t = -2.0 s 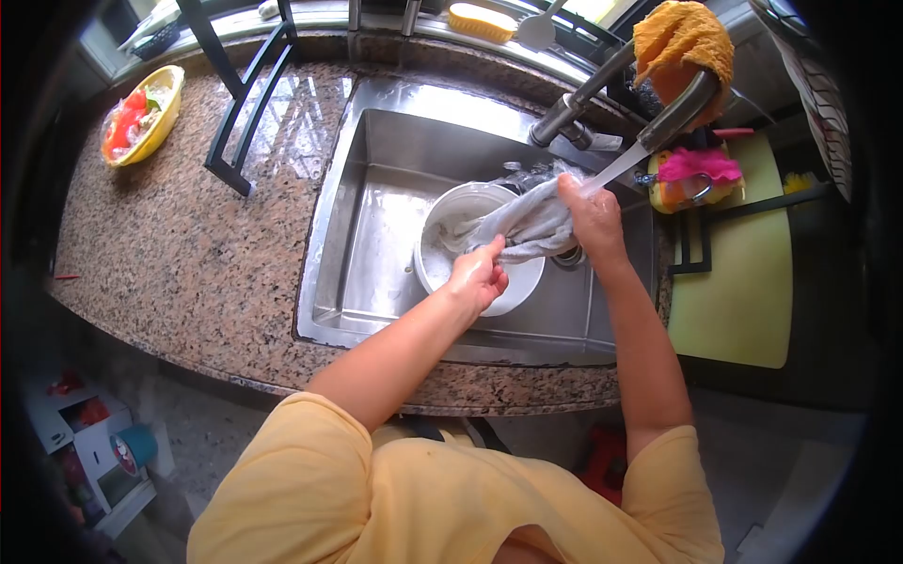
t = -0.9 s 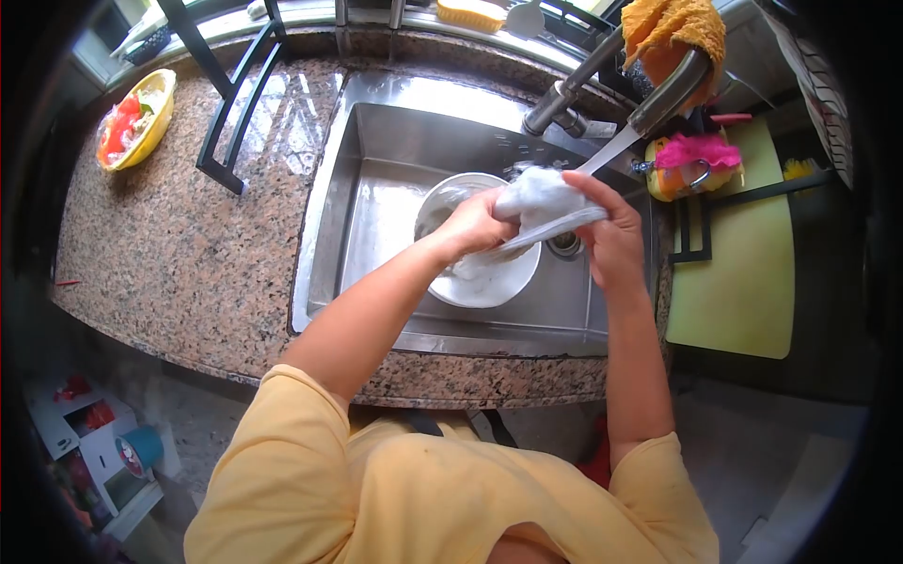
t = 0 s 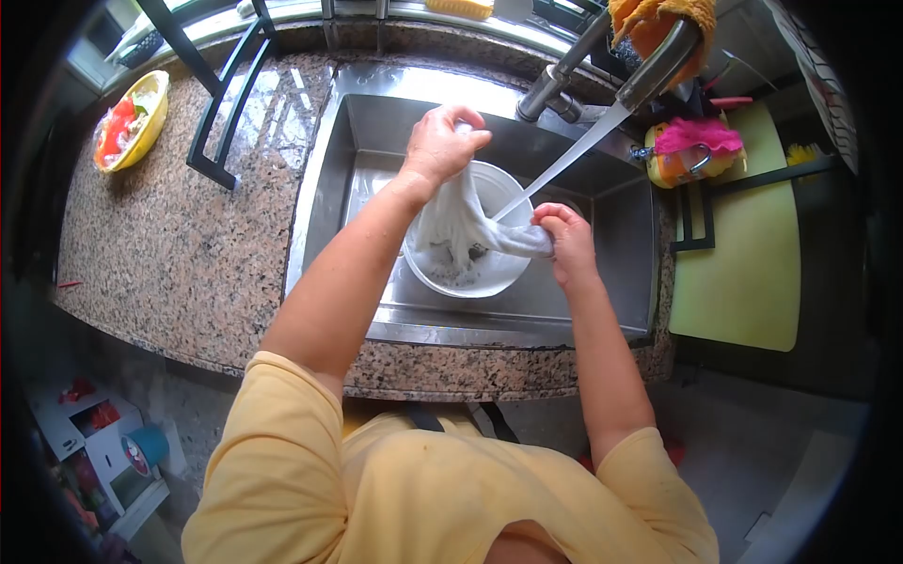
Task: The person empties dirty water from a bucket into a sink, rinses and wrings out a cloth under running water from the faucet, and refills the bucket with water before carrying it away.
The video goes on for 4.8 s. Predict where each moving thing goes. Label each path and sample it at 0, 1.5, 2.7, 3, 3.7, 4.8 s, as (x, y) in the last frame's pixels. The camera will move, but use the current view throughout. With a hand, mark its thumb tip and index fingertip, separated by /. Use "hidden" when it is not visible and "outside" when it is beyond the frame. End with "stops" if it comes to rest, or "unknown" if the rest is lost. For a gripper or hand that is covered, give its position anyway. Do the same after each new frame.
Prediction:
white striped cloth: (473, 219) (543, 209) (517, 213) (514, 214) (511, 210) (481, 249)
left hand: (485, 137)/(476, 132) (517, 237)/(510, 207) (505, 190)/(495, 191) (508, 185)/(500, 181) (496, 176)/(486, 178) (517, 291)/(512, 285)
right hand: (539, 221)/(535, 212) (596, 176)/(593, 180) (542, 193)/(504, 190) (530, 178)/(516, 198) (567, 202)/(517, 179) (448, 261)/(450, 269)

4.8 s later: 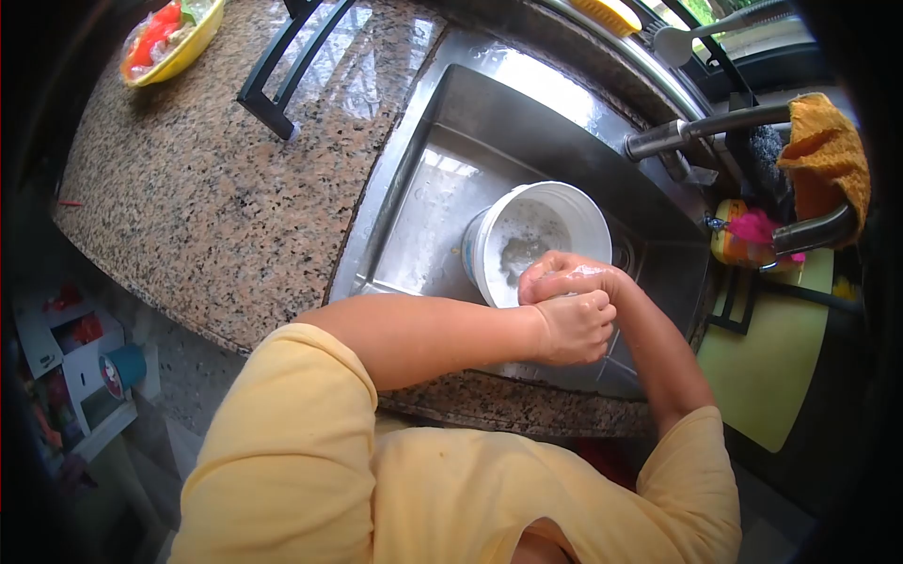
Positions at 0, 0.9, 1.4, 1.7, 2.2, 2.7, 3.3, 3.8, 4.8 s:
white striped cloth: (569, 296) (404, 311) (417, 353) (408, 356) (450, 359) (456, 349) (502, 344) (488, 368) (392, 370)
white plastic bucket: (536, 248) (537, 242) (493, 244) (491, 243) (527, 223) (579, 240) (575, 221) (575, 221) (561, 237)
metal faucet handle: (700, 175) (700, 175) (700, 175) (700, 175) (700, 175) (700, 175) (706, 180) (716, 196) (716, 196)
left hand: (588, 346)/(585, 338) (391, 247)/(368, 271) (399, 293)/(374, 323) (370, 312)/(352, 338) (409, 293)/(380, 334) (421, 271)/(406, 308) (490, 328)/(475, 304) (505, 286)/(492, 302) (306, 271)/(341, 304)
right hand: (535, 301)/(532, 309) (540, 322)/(539, 319) (526, 275)/(530, 255) (533, 268)/(532, 248) (595, 258)/(579, 241) (545, 301)/(552, 293) (706, 173)/(712, 162) (566, 283)/(574, 257) (605, 260)/(605, 246)

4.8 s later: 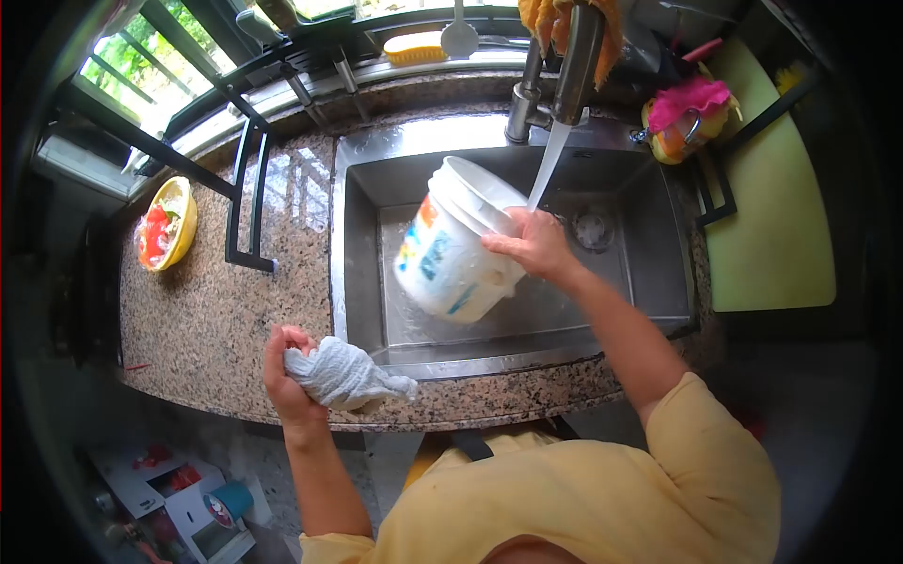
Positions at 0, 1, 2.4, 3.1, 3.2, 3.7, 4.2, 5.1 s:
white striped cloth: (343, 375) (492, 244) (512, 239) (512, 225) (522, 239) (518, 225) (553, 142) (590, 200)
white plastic bucket: (459, 243) (499, 241) (510, 251) stops
left hand: (271, 330)/(296, 342) (447, 216)/(463, 216) (509, 225)/(507, 229) (502, 164)/(497, 171) (500, 205)/(484, 191) (468, 199)/(459, 190) (521, 50)/(474, 23) (524, 248)/(518, 237)
right hand: (486, 239)/(498, 228) (522, 307)/(519, 298) (526, 246)/(526, 216) (539, 222)/(531, 218) (546, 219)/(538, 210) (590, 186)/(584, 172) (719, 52)/(713, 25) (617, 179)/(615, 140)

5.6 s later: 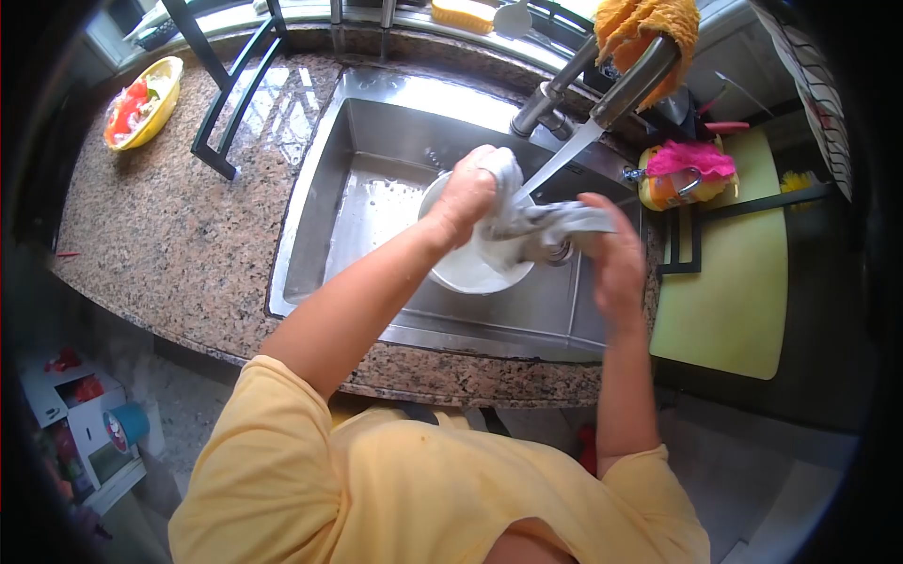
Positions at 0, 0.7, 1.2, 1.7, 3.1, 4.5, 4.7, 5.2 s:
white striped cloth: (525, 219) (464, 224) (478, 241) (510, 223) (442, 250) (489, 219) (435, 232) (489, 240)
left hand: (501, 168)/(517, 169) (465, 218)/(484, 216) (468, 218)/(473, 215) (521, 191)/(519, 181) (415, 234)/(415, 203) (477, 220)/(479, 185) (461, 258)/(458, 220) (494, 265)/(477, 223)
right hand: (597, 227)/(588, 196) (462, 228)/(476, 218) (492, 226)/(495, 212) (498, 232)/(509, 209) (430, 240)/(427, 230) (489, 246)/(484, 218) (451, 244)/(458, 229) (495, 252)/(499, 226)

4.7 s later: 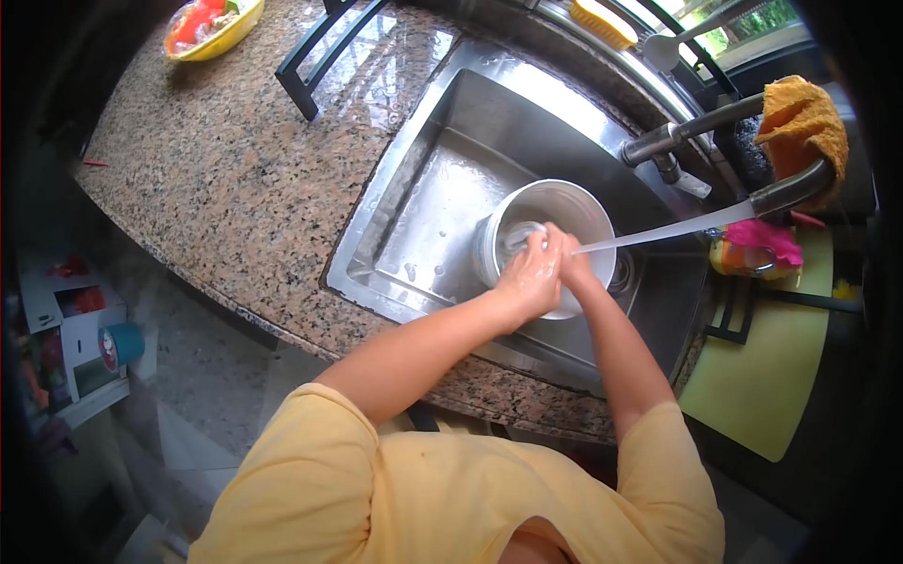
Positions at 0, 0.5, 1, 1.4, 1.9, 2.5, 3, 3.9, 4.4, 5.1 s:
white striped cloth: (525, 240) (594, 271) (630, 258) (576, 228) (598, 271) (587, 246) (608, 277) (592, 294) (593, 294) (356, 285)
left hand: (553, 278)/(561, 237) (583, 294)/(575, 244) (635, 274)/(632, 246) (585, 239)/(543, 222) (580, 221)/(596, 239) (575, 209)/(567, 220) (619, 270)/(614, 256) (591, 352)/(592, 349) (605, 292)/(594, 290) (327, 241)/(311, 254)
right hand: (534, 255)/(542, 240) (611, 292)/(619, 265) (646, 253)/(635, 247) (598, 215)/(594, 206) (600, 272)/(612, 272) (605, 242)/(601, 228) (644, 276)/(606, 249) (560, 292)/(547, 296) (615, 236)/(611, 234) (550, 318)/(552, 302)

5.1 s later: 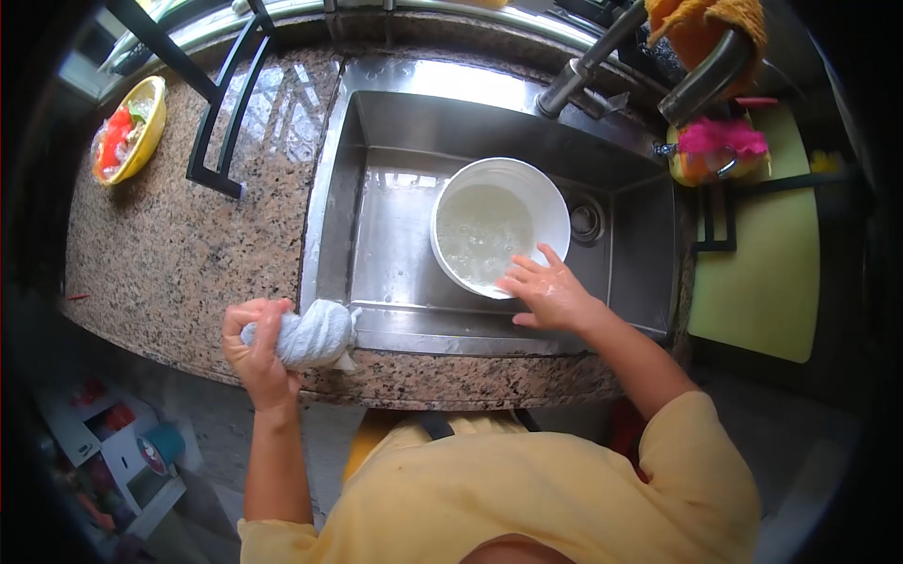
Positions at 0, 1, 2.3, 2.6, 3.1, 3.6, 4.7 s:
white striped cloth: (310, 336) (230, 396) (563, 222) (536, 250) (542, 231) (523, 223) (509, 281)
white plastic bucket: (499, 228) (424, 238) (518, 220) (516, 228) (507, 209) (510, 206) (501, 248)
metal faucet handle: (611, 103) (611, 103) (611, 103) (611, 103) (620, 114) stops
left hand: (273, 309)/(265, 324) (164, 381)/(176, 384) (563, 185)/(494, 132) (492, 276)/(462, 250) (491, 265)/(452, 239) (502, 262)/(455, 241) unknown
right hand: (515, 296)/(511, 281) (458, 249)/(459, 228) (521, 312)/(525, 300) (515, 314)/(522, 301) (634, 134)/(631, 106) (535, 313)/(546, 275) (502, 324)/(516, 315)

